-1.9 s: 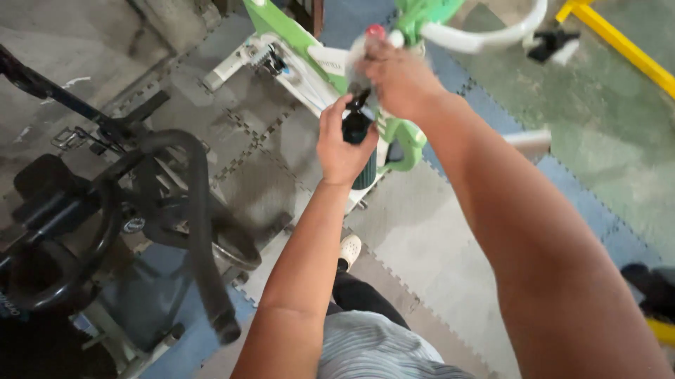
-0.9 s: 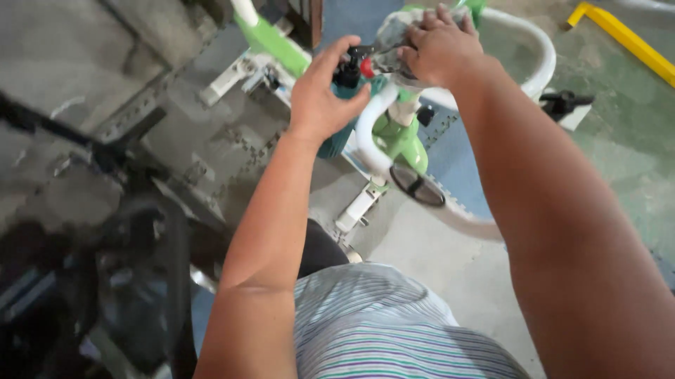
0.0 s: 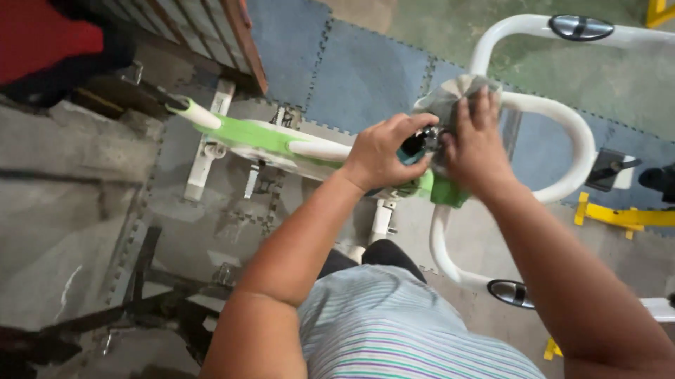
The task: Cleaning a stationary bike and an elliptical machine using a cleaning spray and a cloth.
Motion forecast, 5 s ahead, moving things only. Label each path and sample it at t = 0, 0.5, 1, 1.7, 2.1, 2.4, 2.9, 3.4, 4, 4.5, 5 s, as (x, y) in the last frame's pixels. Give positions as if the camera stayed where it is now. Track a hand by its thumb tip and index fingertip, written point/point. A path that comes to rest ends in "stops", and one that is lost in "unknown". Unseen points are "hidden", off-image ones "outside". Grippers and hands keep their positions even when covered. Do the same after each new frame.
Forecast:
dark teal spray bottle: (409, 151) (423, 140) (371, 115) (301, 131) (321, 147) (340, 142) (339, 147) (338, 147) (335, 145) (332, 145) (330, 149)
gray cleaning cloth: (451, 107) (455, 137) (448, 103) (431, 175) (375, 203) (398, 155) (399, 159) (397, 164) (403, 162) (398, 158) (392, 162)
left hand: (429, 164)/(434, 117) (438, 154)/(451, 106) (397, 140)/(403, 77) (323, 152)/(344, 107) (334, 164)/(350, 131) (342, 158)/(363, 135) (344, 163)/(364, 142) (342, 161)/(362, 141) (340, 160)/(362, 141) (338, 156)/(359, 141) (340, 163)/(361, 144)
right hand: (446, 141)/(464, 101) (437, 170)/(462, 127) (437, 123)/(467, 93) (409, 186)/(425, 170) (363, 200)/(377, 200) (385, 146)/(399, 153) (391, 152)/(403, 163) (392, 164)/(403, 168) (392, 154)/(412, 166) (395, 139)/(415, 160) (388, 153)/(394, 148)

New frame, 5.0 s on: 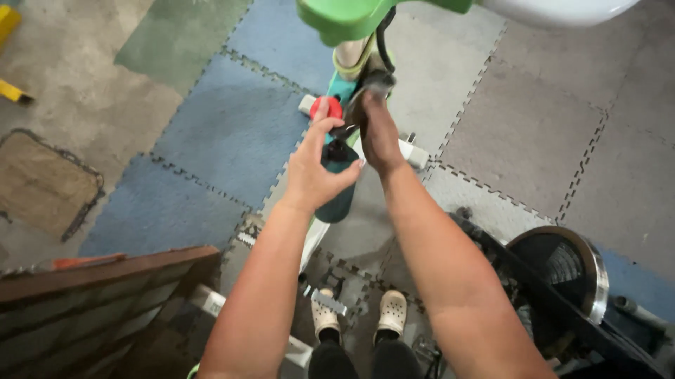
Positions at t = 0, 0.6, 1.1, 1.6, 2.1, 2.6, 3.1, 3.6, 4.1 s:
dark teal spray bottle: (337, 174) (359, 156) (353, 169) (352, 180) (346, 191) (350, 184) (351, 189) (361, 160) (350, 158)
gray cleaning cloth: (373, 88) (375, 81) (382, 73) (377, 125) (425, 161) (381, 120) (420, 67) (418, 94) (385, 73)
left hand: (361, 164)/(343, 123) (380, 161)/(360, 128) (371, 174)/(350, 146) (369, 176)/(348, 151) (368, 188)/(344, 158) (372, 183)/(346, 149) (374, 188)/(350, 153) (382, 159)/(358, 125) (370, 160)/(348, 128)
right hand: (360, 90)/(351, 83) (374, 91)/(377, 72) (382, 70)/(386, 50) (366, 136)/(374, 121) (400, 152)/(401, 139) (381, 101)/(384, 57) (436, 3)/outside (430, 64)/(438, 46) (374, 91)/(390, 64)

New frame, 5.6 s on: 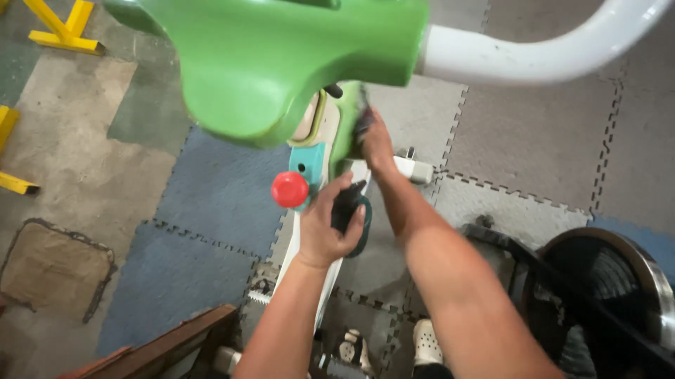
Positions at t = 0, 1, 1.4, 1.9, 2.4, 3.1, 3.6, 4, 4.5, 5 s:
dark teal spray bottle: (351, 216) (323, 277) (334, 301) (349, 277) (351, 250) (348, 257) (302, 339) outside (291, 343) (279, 339)
gray cleaning cloth: (362, 126) (339, 184) (367, 216) (358, 182) (355, 181) (353, 180) (337, 253) (322, 312) (321, 241) (335, 221)
left hand: (364, 208)/(350, 182) (326, 270)/(305, 256) (340, 299)/(322, 284) (359, 273)/(343, 265) (361, 248)/(345, 238) (359, 253)/(343, 241) (310, 334)/(284, 332) (283, 376)/outside (304, 332)/(271, 333) (294, 332)/(263, 327)
right hand: (365, 125)/(362, 108) (338, 199)/(345, 179) (365, 231)/(362, 219) (342, 207)/(345, 184) (348, 203)/(343, 189) (350, 188)/(343, 177) (333, 276)/(329, 264) (318, 330)/(313, 321) (326, 249)/(336, 230) (337, 210)/(344, 203)

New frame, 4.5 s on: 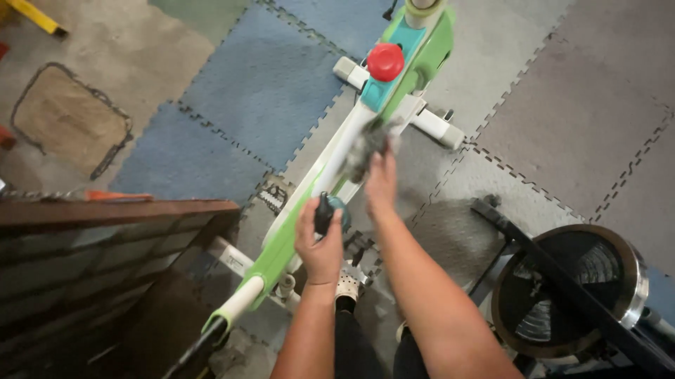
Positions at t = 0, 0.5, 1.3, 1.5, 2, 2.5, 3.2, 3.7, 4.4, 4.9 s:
dark teal spray bottle: (330, 215) (325, 205) (358, 209) (472, 233) hidden outside outside outside outside outside
gray cleaning cloth: (372, 145) (377, 142) (432, 127) (517, 172) hidden outside outside outside outside outside
left hand: (342, 211)/(317, 200) (338, 205)/(315, 190) (382, 211)/(358, 166) (506, 243)/(505, 171) unknown
right hand: (377, 151)/(387, 141) (386, 129)/(390, 129) (477, 113)/(473, 110) (642, 143)/(586, 139) unknown

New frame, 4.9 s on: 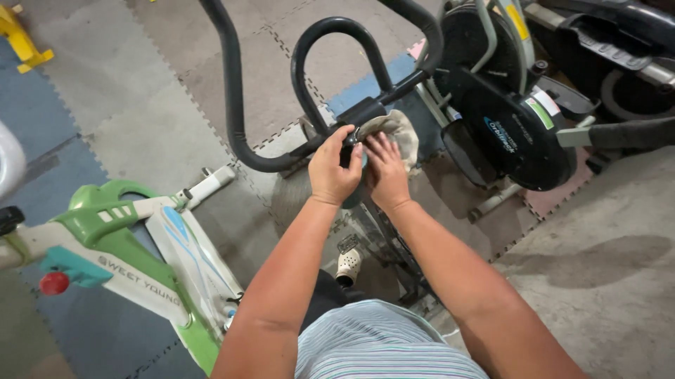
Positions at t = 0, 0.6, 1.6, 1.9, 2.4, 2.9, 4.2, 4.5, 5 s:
dark teal spray bottle: (352, 166) (328, 176) (329, 166) (353, 166) (359, 170) (369, 170) (422, 132) stops
gray cleaning cloth: (394, 135) (392, 128) (357, 102) (377, 95) (394, 136) (398, 137) (371, 79) (402, 95) (396, 75)
left hand: (359, 148)/(351, 129) (337, 159)/(327, 140) (333, 152)/(321, 134) (352, 151)/(339, 135) (355, 154)/(343, 143) (368, 154)/(355, 140) (447, 141)/(424, 115) (447, 140)/(423, 115) (443, 137)/(426, 115)
right hand: (369, 169)/(361, 146) (409, 140)/(397, 129) (352, 135)/(340, 121) (355, 110)/(360, 110) (401, 159)/(392, 156) (397, 158)/(388, 151) (373, 83)/(392, 50) (411, 99)/(415, 76) (401, 71)/(385, 85)

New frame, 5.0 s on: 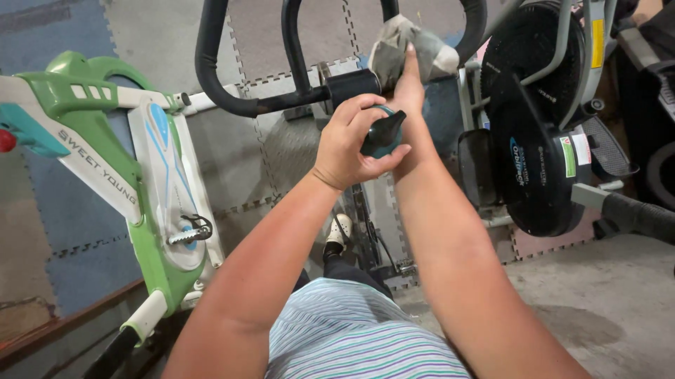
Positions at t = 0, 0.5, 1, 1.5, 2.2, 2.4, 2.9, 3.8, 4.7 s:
dark teal spray bottle: (380, 133) (383, 130) (383, 132) (386, 138) (312, 51) (295, 35) (313, 1) (329, 8) (335, 17)
gray cleaning cloth: (409, 53) (411, 49) (403, 53) (425, 68) (374, 13) outside outside outside outside
left hand: (402, 147)/(390, 114) (404, 141)/(389, 113) (403, 145)/(388, 116) (398, 158)/(386, 104) (338, 83)/(293, 10) (323, 64)/outside (339, 39)/outside (341, 28)/outside (343, 38)/outside
right hand: (414, 50)/(396, 59) (413, 51)/(393, 58) (402, 62)/(383, 90) (434, 69)/(468, 45) (376, 43)/outside (375, 23)/outside outside (379, 22)/outside (371, 17)/outside

